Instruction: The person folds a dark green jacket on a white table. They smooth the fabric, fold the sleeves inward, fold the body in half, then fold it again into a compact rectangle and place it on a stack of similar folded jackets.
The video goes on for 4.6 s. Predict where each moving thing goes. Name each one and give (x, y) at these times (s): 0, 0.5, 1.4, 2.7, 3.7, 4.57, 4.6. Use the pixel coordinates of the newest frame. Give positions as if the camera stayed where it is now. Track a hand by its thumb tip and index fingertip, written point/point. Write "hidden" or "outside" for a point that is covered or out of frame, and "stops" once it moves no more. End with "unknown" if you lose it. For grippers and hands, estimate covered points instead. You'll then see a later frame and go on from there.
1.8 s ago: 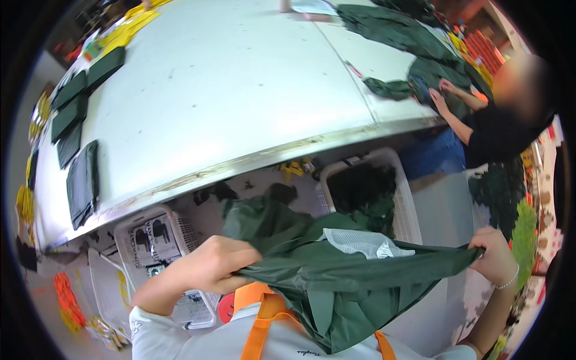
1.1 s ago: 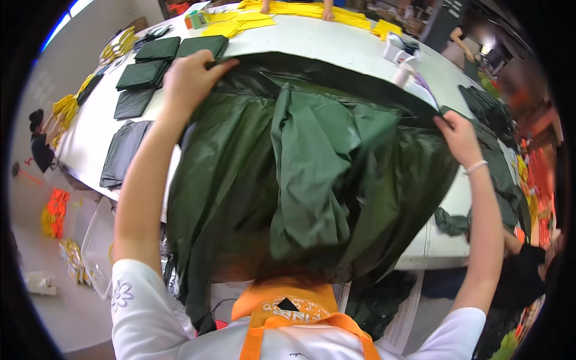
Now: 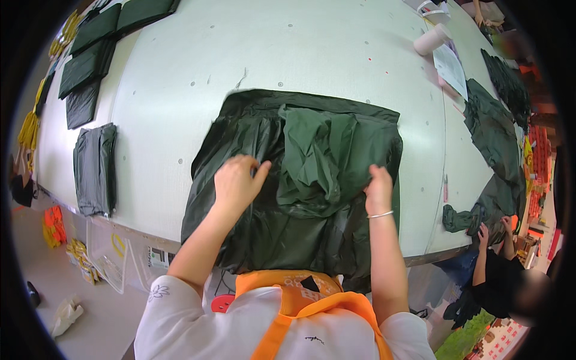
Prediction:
dark green jacket: (297, 184) (292, 200) (303, 209) (285, 204) (301, 190) (270, 194) (269, 194)
pink thread snips: (445, 188) (445, 188) (445, 188) (445, 188) (440, 180) (273, 111) (271, 113)
left hand: (267, 166)/(257, 164) (312, 200)/(327, 200) (269, 178)/(270, 171) (311, 244)/(312, 244) (209, 114)/(211, 113) (261, 132)/(247, 96) (261, 131)/(247, 90)
right hand: (369, 166)/(363, 163) (368, 189)/(364, 178) (370, 200)/(366, 195) (400, 150)/(405, 150) (436, 188)/(440, 185) (262, 117)/(263, 120) (260, 118)/(262, 121)

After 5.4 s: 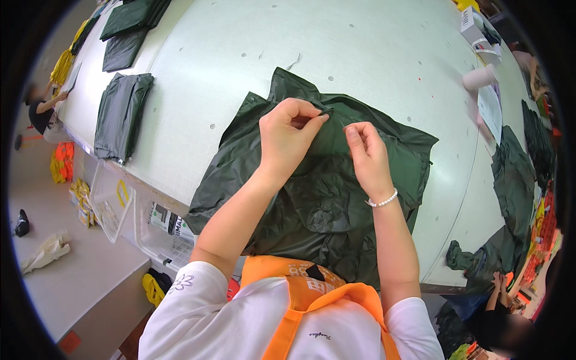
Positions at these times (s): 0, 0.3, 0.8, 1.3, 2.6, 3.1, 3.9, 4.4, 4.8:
dark green jacket: (317, 180) (318, 180) (315, 182) (335, 181) (373, 184) (374, 185) (326, 189) (324, 183) (322, 190)
pink thread snips: (344, 120) (344, 127) (348, 130) (421, 142) (447, 169) (448, 170) (447, 227) stops
left hand: (322, 117)/(315, 114) (324, 121)/(318, 117) (321, 133)/(324, 129) (298, 112)/(300, 110) (432, 153)/(426, 149) (425, 151)/(427, 137) (282, 135)/(276, 131) (331, 177)/(341, 159) (333, 167)/(341, 165)
right hand: (348, 130)/(347, 136) (340, 125)/(340, 129) (347, 131)/(355, 131) (403, 137)/(411, 140) (436, 164)/(439, 166) (442, 167)/(443, 168) (409, 191)/(417, 183) (338, 197)/(341, 184) (341, 196)/(344, 185)

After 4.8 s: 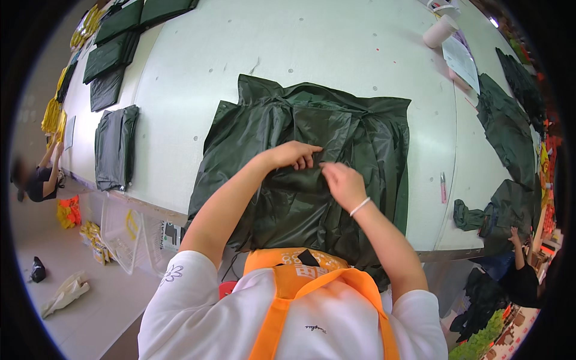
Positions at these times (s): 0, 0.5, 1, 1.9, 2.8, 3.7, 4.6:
dark green jacket: (304, 175) (305, 171) (304, 171) (312, 171) (314, 163) (318, 165) (319, 166)
left hand: (310, 152)/(320, 149) (310, 179)/(317, 165) (311, 170)/(315, 158) (316, 113)/(315, 108) (335, 123)/(339, 98) (356, 130)/(359, 99) (371, 102)/(361, 102)
right hand: (323, 177)/(324, 166) (330, 155)/(336, 146) (321, 152)/(327, 148) (329, 115)/(334, 111) (340, 99)/(343, 93) (364, 101)/(366, 99) (371, 105)/(375, 103)

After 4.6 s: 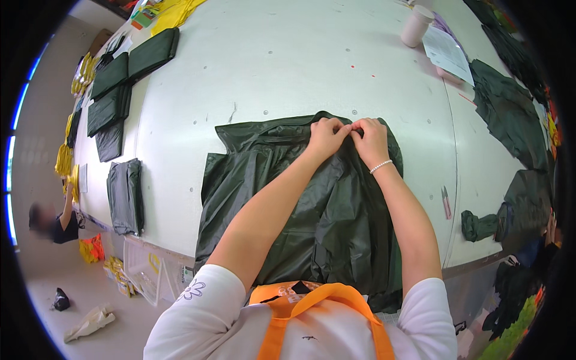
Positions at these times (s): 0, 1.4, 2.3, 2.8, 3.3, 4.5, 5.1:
dark green jacket: (306, 205) (312, 209) (266, 253) (258, 257) (258, 258) (259, 263) (266, 261)
pink thread snips: (445, 202) (443, 200) (210, 192) (190, 236) (193, 236) (184, 243) (202, 235)
left hand: (350, 129)/(341, 130) (236, 171)/(232, 168) (230, 197)/(235, 187) (225, 201)/(230, 189) (223, 201)/(228, 188) unknown
right hand: (352, 132)/(355, 129) (440, 205)/(447, 200) (238, 163)/(251, 152) (232, 197)/(237, 184) (238, 197)/(242, 185) (235, 199)/(230, 190) (247, 198)/(249, 184)

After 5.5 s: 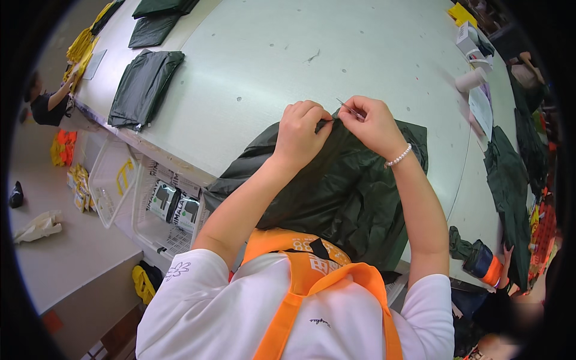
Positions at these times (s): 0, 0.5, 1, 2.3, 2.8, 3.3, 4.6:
dark green jacket: (331, 184) (331, 186) (334, 188) (378, 177) (375, 176) (335, 169) (302, 359)
pink thread snips: (350, 109) (357, 110) (356, 129) (463, 168) (457, 192) (457, 202) (457, 202)
left hand: (327, 123)/(325, 119) (328, 129)/(328, 126) (328, 128)/(328, 126) (432, 141)/(433, 119) (403, 140)/(403, 121) (390, 167)/(383, 165) (242, 341)/(210, 337)
right hand: (340, 116)/(345, 116) (342, 118)/(343, 125) (357, 128)/(360, 133) (433, 162)/(438, 153) (447, 192)/(456, 191) (386, 193)/(387, 183) (488, 347)/(501, 323)

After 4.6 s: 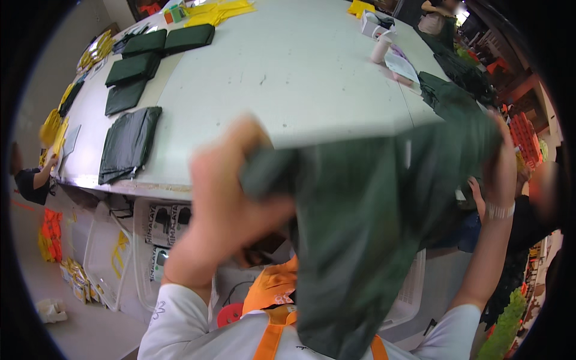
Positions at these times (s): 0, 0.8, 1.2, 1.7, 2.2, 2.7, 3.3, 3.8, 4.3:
dark green jacket: (364, 216) (290, 141) (292, 131) (297, 142) (302, 138) (292, 123) (284, 121) (276, 121) (280, 117)
pink thread snips: (419, 135) (419, 135) (419, 135) (419, 135) (417, 130) (317, 129) (302, 121) (286, 105) (289, 111)
left hand: (296, 178)/(267, 153) (258, 178)/(246, 154) (255, 140)/(246, 120) (305, 181)/(306, 191) (306, 164)/(303, 167) (299, 143)/(297, 146) (294, 145)/(294, 149) (278, 144)/(275, 132) (275, 129)/(273, 129)
right hand: (495, 130)/(484, 113) (338, 179)/(342, 160) (333, 124)/(334, 110) (419, 146)/(426, 142) (418, 140)/(421, 136) (319, 149)/(318, 141) (299, 135)/(299, 128) (278, 124)/(279, 116) (282, 124)/(285, 119)

